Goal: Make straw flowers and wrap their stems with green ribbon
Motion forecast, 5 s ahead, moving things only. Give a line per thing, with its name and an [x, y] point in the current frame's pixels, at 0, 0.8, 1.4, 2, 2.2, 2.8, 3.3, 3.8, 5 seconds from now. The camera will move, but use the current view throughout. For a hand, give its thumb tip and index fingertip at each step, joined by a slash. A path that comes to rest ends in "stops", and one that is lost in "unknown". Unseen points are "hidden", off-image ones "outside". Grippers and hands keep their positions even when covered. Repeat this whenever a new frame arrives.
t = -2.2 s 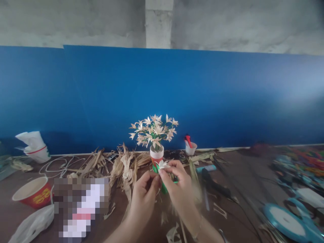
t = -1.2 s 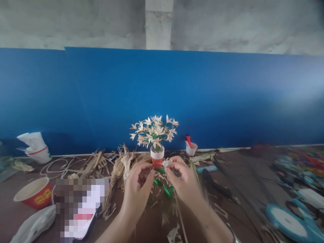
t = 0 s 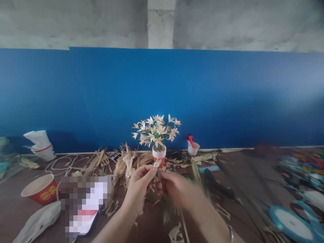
pale straw flower with stem: [157, 165] [155, 167] [154, 168] [155, 168] [156, 168] [153, 167] [173, 123] [175, 124] [157, 159]
green ribbon: [158, 181] [162, 186] [159, 182] [158, 177] [159, 179] [163, 189] [172, 156] [174, 156] [165, 185]
left hand: [157, 168]/[155, 174] [158, 170]/[156, 175] [157, 171]/[155, 176] [160, 171]/[157, 176] [160, 172]/[157, 176] [158, 167]/[157, 174] [172, 127]/[172, 131] [174, 129]/[174, 133] [164, 162]/[163, 167]
right hand: [159, 171]/[157, 183] [160, 175]/[163, 179] [163, 173]/[163, 179] [161, 175]/[159, 179] [161, 178]/[160, 181] [162, 171]/[163, 175] [174, 131]/[175, 134] [176, 132]/[177, 137] [164, 168]/[164, 172]

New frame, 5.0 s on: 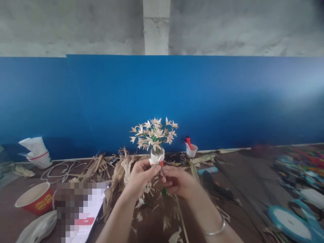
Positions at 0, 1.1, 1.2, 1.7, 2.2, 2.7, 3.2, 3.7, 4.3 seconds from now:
left hand: [162, 166]/[162, 170] [161, 162]/[160, 166] [161, 162]/[160, 165] [162, 163]/[159, 169] [160, 162]/[156, 168] [162, 164]/[162, 165] [160, 163]/[160, 164] [165, 166]/[161, 169] [162, 163]/[161, 166]
right hand: [163, 172]/[163, 176] [163, 165]/[164, 169] [163, 165]/[163, 169] [164, 168]/[163, 174] [162, 165]/[166, 171] [165, 166]/[164, 170] [165, 168]/[161, 169] [165, 170]/[164, 174] [166, 166]/[164, 170]

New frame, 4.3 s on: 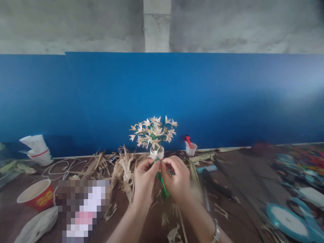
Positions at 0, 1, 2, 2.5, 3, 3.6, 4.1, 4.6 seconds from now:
pale straw flower with stem: [157, 157] [163, 162] [166, 162] [165, 164] [165, 166] [164, 163] stops
green ribbon: [163, 186] [168, 187] stops
left hand: [161, 161]/[160, 164] [166, 168]/[167, 172] [167, 169]/[167, 172] [166, 172]/[165, 176] [165, 175]/[161, 176] [167, 172]/[162, 179] [165, 172]/[160, 175] [167, 170]/[161, 176]

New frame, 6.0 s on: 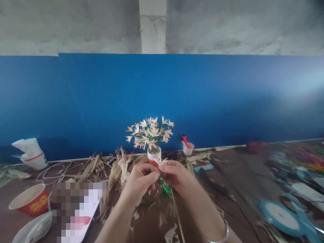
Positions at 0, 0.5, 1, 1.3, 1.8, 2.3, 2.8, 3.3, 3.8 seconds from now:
left hand: [162, 171]/[158, 178] [164, 176]/[158, 179] [165, 174]/[163, 179] [163, 172]/[159, 181] [165, 178]/[159, 180] [164, 175]/[162, 179] [164, 176]/[161, 184] [163, 175]/[157, 181] [164, 175]/[164, 180]
right hand: [160, 168]/[163, 173] [164, 171]/[161, 174] [161, 167]/[164, 171] [160, 169]/[162, 174] [164, 172]/[160, 176] [162, 172]/[164, 175] stops

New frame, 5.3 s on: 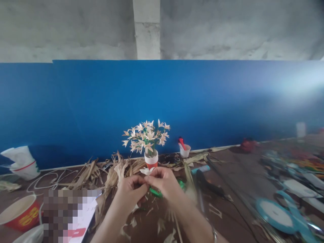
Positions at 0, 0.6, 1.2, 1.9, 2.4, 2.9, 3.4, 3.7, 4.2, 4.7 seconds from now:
pale straw flower with stem: [147, 173] [150, 171] [151, 172] [153, 175] [153, 174] [154, 174] [152, 173] [151, 172] [150, 173] [151, 170]
green ribbon: [155, 192] [157, 194] [162, 197] [161, 194] [162, 196] [162, 197] [160, 194] [156, 189] [157, 192] [152, 190]
right hand: [144, 178]/[150, 180] [147, 177]/[151, 183] [151, 176]/[150, 181] [150, 182]/[155, 185] [151, 181]/[155, 184] [152, 181]/[153, 185] [148, 183]/[152, 185] [146, 180]/[152, 182] [147, 179]/[152, 183] [152, 175]/[152, 180]

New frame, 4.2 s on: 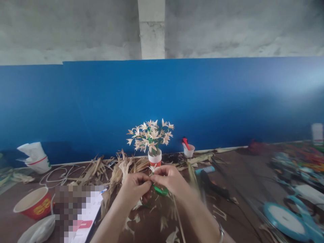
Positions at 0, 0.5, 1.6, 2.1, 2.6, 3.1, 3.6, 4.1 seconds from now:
pale straw flower with stem: [153, 171] [154, 169] [159, 173] [160, 174] [158, 174] [159, 174] [151, 169] [143, 165]
green ribbon: [160, 190] [155, 188] [166, 197] [165, 195] [164, 197] [164, 196] [161, 194] [164, 187]
left hand: [154, 182]/[153, 187] [154, 177]/[153, 184] [156, 188]/[159, 183] [158, 186]/[159, 183] [158, 185]/[154, 188] [157, 185]/[155, 191] [150, 180]/[149, 183] [145, 174]/[145, 178]
right hand: [150, 178]/[155, 182] [156, 174]/[156, 178] [159, 179]/[163, 184] [160, 182]/[163, 186] [159, 182]/[165, 184] [160, 181]/[164, 184] [159, 176]/[159, 181] [167, 218]/[164, 216]

